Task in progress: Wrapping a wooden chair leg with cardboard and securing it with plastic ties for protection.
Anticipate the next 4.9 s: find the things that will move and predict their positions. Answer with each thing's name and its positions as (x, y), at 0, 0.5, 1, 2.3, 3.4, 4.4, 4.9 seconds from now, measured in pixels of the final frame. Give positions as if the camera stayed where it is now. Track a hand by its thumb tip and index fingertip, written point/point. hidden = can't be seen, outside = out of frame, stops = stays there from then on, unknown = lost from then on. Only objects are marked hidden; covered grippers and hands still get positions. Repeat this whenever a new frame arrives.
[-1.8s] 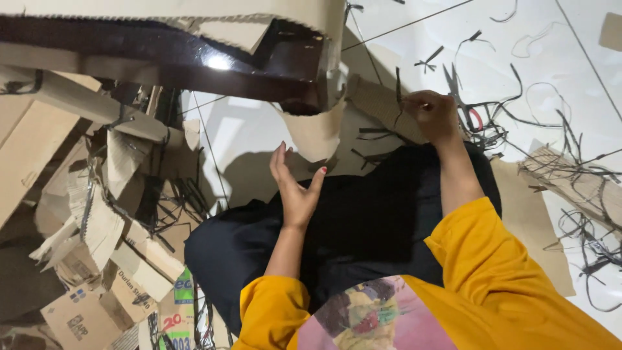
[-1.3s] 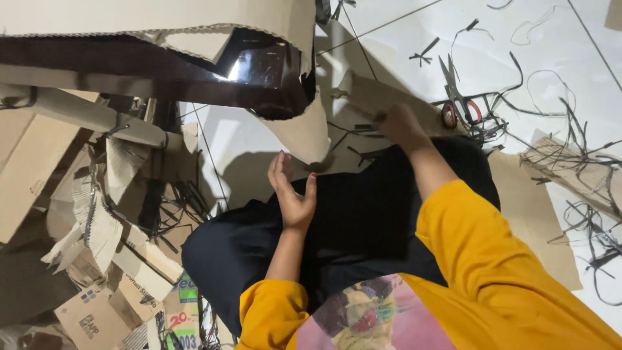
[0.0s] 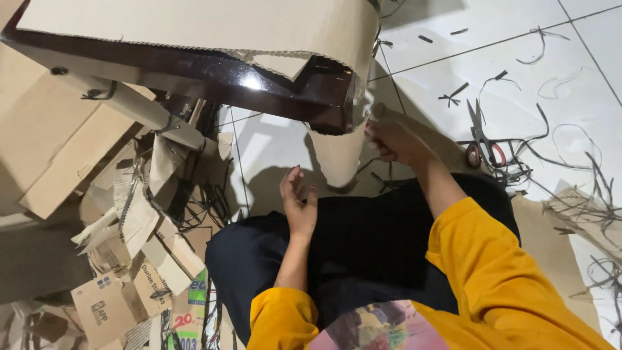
black plastic tie: (369, 122) (371, 128) (315, 151) (305, 144) (357, 143) (345, 136) (338, 132)
left hand: (313, 189)/(299, 169) (319, 186)/(302, 164) (306, 156)/(289, 130) (269, 162)/(281, 161) (347, 166)/(349, 166) (333, 136)/(341, 133) (327, 132)/(327, 132)
right hand: (367, 124)/(369, 137) (378, 156)/(386, 134) (386, 140)/(384, 149) (382, 126)/(373, 116) (350, 133)/(370, 130) (354, 139)/(338, 143) (337, 142)/(345, 144)

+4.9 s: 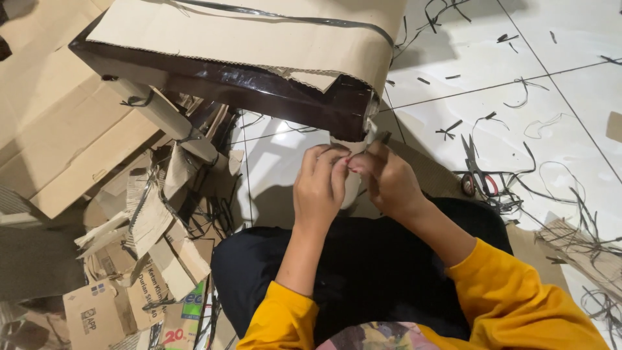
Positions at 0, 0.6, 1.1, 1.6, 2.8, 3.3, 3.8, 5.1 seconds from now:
left hand: (345, 155)/(345, 155) (346, 171)/(343, 168) (322, 161)/(328, 166) (308, 150)/(313, 155) (351, 150)/(350, 156) (361, 156)/(354, 168) (352, 152)/(354, 162) (345, 157)/(319, 143)
right hand: (352, 165)/(358, 167) (356, 167)/(355, 165) (377, 158)/(379, 173) (374, 144)/(381, 151) (369, 168)/(395, 173) (367, 161)/(377, 126) (367, 149)/(373, 160) (359, 156)/(356, 159)

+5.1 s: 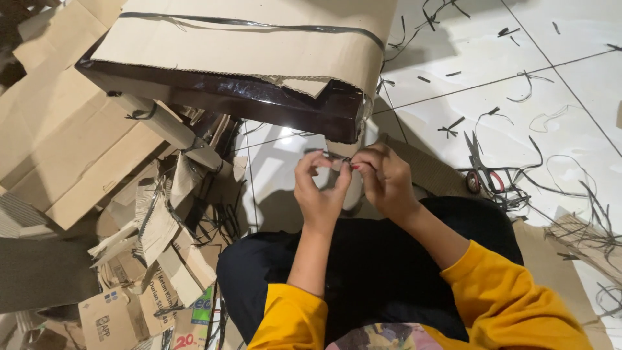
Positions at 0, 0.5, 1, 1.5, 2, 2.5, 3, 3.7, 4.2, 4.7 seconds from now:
black plastic tie: hidden hidden hidden (368, 185) (367, 194) (376, 163) (331, 156) (337, 164) (331, 184) (357, 201)
left hand: (343, 163)/(317, 149) (347, 164)/(319, 159) (333, 171)/(313, 183) (258, 252)/(217, 246) (234, 284)/(214, 274) (238, 282)/(217, 278) (256, 284)/(242, 281) (313, 166)/(324, 163) (301, 188)/(310, 182) (359, 207)/(363, 202)
right hand: (356, 162)/(353, 164) (355, 160)/(354, 164) (363, 147)/(361, 153) (419, 179)/(415, 168) (378, 192)/(380, 182) (381, 165)/(383, 168) (384, 158)/(380, 155) (365, 155)/(368, 163) (384, 183)/(383, 184) (365, 216)/(359, 215)

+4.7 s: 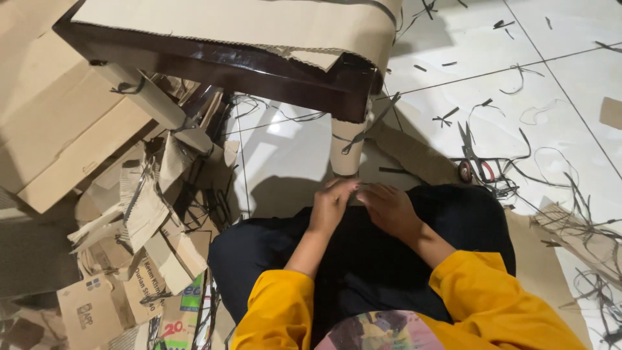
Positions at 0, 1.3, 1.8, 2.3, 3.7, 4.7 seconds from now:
black plastic tie: (354, 182) (343, 181) (343, 183) (343, 175) (352, 190) (345, 182)
left hand: (356, 187)/(360, 182) (341, 178)/(338, 179) (340, 184)/(340, 189) (317, 174)/(326, 177) (358, 179)/(355, 182) (345, 174)/(340, 177)
right hand: (362, 196)/(355, 195) (350, 181)/(350, 186) (350, 189)/(351, 189) (369, 159)/(369, 167) (356, 190)/(354, 183) (351, 181)/(349, 184)

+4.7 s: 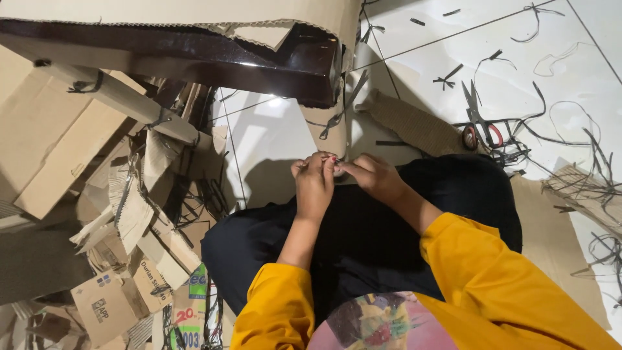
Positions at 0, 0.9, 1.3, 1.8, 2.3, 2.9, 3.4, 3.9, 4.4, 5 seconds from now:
left hand: (336, 158)/(331, 161) (334, 169)/(320, 158) (336, 171)/(321, 162) (338, 170)/(314, 159) (335, 173)/(317, 157) (335, 173)/(320, 159) (335, 172)/(313, 157) (330, 173)/(313, 162) (301, 169)/(294, 160) (342, 166)/(333, 166)
right hand: (344, 165)/(342, 168) (344, 167)/(337, 166) (343, 171)/(342, 169) (352, 168)/(339, 168) (352, 168)/(340, 169) (340, 172)/(339, 173) (339, 168)/(339, 168) (336, 170)/(335, 170) (358, 152)/(359, 154) (346, 162)/(346, 159)

